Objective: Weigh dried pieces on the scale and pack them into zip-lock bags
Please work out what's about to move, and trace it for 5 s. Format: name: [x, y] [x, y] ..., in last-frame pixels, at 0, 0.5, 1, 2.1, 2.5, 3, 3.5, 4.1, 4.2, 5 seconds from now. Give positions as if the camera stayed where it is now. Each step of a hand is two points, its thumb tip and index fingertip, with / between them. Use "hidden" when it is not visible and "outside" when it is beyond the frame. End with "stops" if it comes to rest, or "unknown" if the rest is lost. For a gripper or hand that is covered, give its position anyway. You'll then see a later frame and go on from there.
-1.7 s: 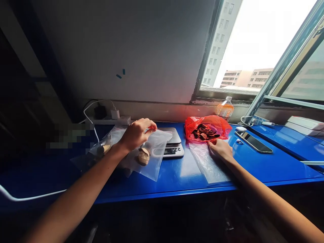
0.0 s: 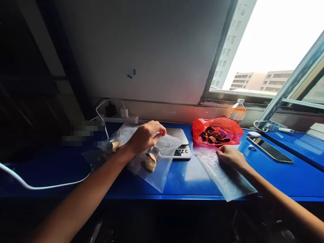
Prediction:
empty clear zip-lock bag: [224, 174] [225, 172] [217, 167] [216, 166] [215, 167] [231, 167] stops
zip-lock bag with pale dried pieces: [153, 160] [154, 162] [154, 162] [156, 166] [157, 168] [158, 169] [165, 170] [165, 173] [166, 174] [165, 177]
left hand: [162, 134]/[164, 136] [163, 135]/[165, 137] [164, 136]/[166, 138] [168, 140]/[169, 142] [170, 141]/[171, 144] [168, 139]/[170, 141] [168, 140]/[170, 144] [169, 142]/[171, 145] [170, 143]/[171, 145] [173, 144]/[173, 147]
right hand: [217, 151]/[221, 156] [216, 149]/[223, 156] [216, 145]/[217, 146] [214, 143]/[219, 146] [216, 144]/[216, 145] [185, 152]/[187, 153] [189, 146]/[190, 148] [192, 147]/[191, 150] [192, 147]/[191, 150] [193, 150]/[193, 155]

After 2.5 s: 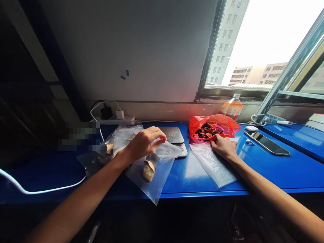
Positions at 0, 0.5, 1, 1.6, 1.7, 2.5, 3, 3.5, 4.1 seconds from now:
empty clear zip-lock bag: [213, 164] [224, 164] stops
zip-lock bag with pale dried pieces: [151, 169] [152, 169] [159, 170] [159, 173] [160, 174] [159, 177] [159, 179] [155, 175] [158, 181]
left hand: [163, 140]/[165, 143] [162, 139]/[163, 141] [162, 140]/[164, 144] [163, 142]/[164, 145] [164, 142]/[164, 145] [166, 143]/[167, 146] [167, 144]/[168, 147] [165, 142]/[166, 145] [170, 147]/[171, 150]
right hand: [213, 141]/[214, 142] [179, 150]/[181, 152] [183, 145]/[185, 147] [186, 145]/[185, 148] [186, 146]/[186, 149] [187, 148]/[187, 153] [188, 151]/[188, 158] [184, 151]/[185, 157] [173, 147]/[176, 145]

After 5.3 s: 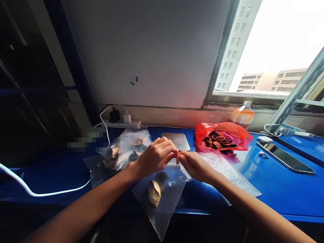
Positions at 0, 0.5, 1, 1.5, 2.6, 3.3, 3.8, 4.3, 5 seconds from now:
zip-lock bag with pale dried pieces: [160, 193] [164, 195] [168, 198] [168, 199] [165, 198] [165, 198] [161, 193] [197, 150] [265, 144]
left hand: [177, 155]/[176, 157] [178, 155]/[178, 155] [180, 159]/[180, 158] [181, 158]/[180, 158] [180, 159]/[178, 161] [180, 163]/[179, 166] [175, 157]/[171, 155] [183, 115]/[177, 118] [188, 146]/[189, 146]
right hand: [178, 157]/[183, 166] [179, 155]/[179, 163] [182, 154]/[183, 165] [183, 155]/[181, 164] [180, 157]/[183, 169] [178, 159]/[182, 167] [187, 166]/[194, 175] [228, 184]/[213, 163] [283, 159]/[291, 154]

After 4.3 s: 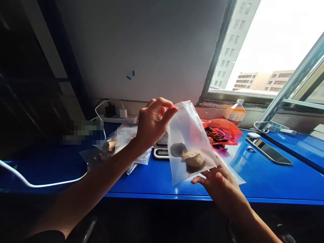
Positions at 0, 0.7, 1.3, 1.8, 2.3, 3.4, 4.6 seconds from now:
zip-lock bag with pale dried pieces: [189, 143] [250, 139] [222, 119] [223, 108] [194, 130] [192, 175] [193, 181]
left hand: [177, 110]/[172, 113] [182, 140]/[183, 140] [168, 137]/[170, 139] [177, 146]/[179, 138] [170, 130]/[168, 133] [176, 144]/[174, 147] [176, 148]/[176, 149]
right hand: [215, 172]/[204, 155] [265, 151]/[272, 147] [229, 108]/[230, 108] [239, 99]/[236, 98] [212, 136]/[211, 134] [199, 143]/[199, 134] [182, 147]/[177, 139]

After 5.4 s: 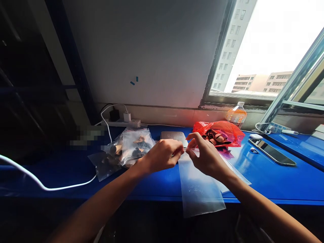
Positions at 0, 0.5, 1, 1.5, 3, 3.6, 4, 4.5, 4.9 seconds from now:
zip-lock bag with pale dried pieces: [199, 184] [207, 179] [186, 177] [189, 177] [224, 165] stops
zip-lock bag with dark dried pieces: [137, 146] [137, 146] [137, 146] [137, 146] [138, 147] [138, 150] [140, 151] [148, 163] [154, 163]
left hand: [182, 152]/[181, 156] [183, 155]/[184, 161] [171, 145]/[169, 149] [175, 150]/[173, 154] [139, 135]/[141, 133] [145, 134]/[145, 133] [147, 135]/[147, 134] [160, 139]/[160, 141] [166, 141]/[165, 143]
right hand: [189, 151]/[186, 141] [201, 147]/[200, 139] [224, 142]/[222, 140] [203, 148]/[203, 153] [218, 134]/[221, 135] [182, 140]/[185, 144] [178, 146]/[186, 151] [176, 151]/[186, 156] [177, 151]/[185, 155]

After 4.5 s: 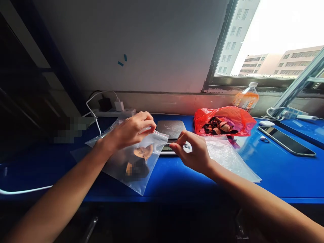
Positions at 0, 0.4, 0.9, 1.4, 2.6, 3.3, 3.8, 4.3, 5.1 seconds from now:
zip-lock bag with dark dried pieces: [137, 161] [139, 164] [142, 169] [145, 178] [162, 126] [269, 122] [233, 105] [219, 105] [188, 105]
left hand: [152, 130]/[152, 133] [158, 133]/[158, 136] [159, 138]/[163, 143] [168, 146]/[168, 148] [136, 93]/[132, 100] [175, 123]/[168, 107] [172, 135]/[173, 122] [173, 141]/[180, 132] [163, 118]/[163, 117]
right hand: [170, 146]/[182, 151] [170, 146]/[181, 150] [170, 145]/[173, 131] [170, 151]/[172, 141] [190, 123]/[191, 118] [275, 125]/[278, 117] [239, 96]/[239, 97] unknown

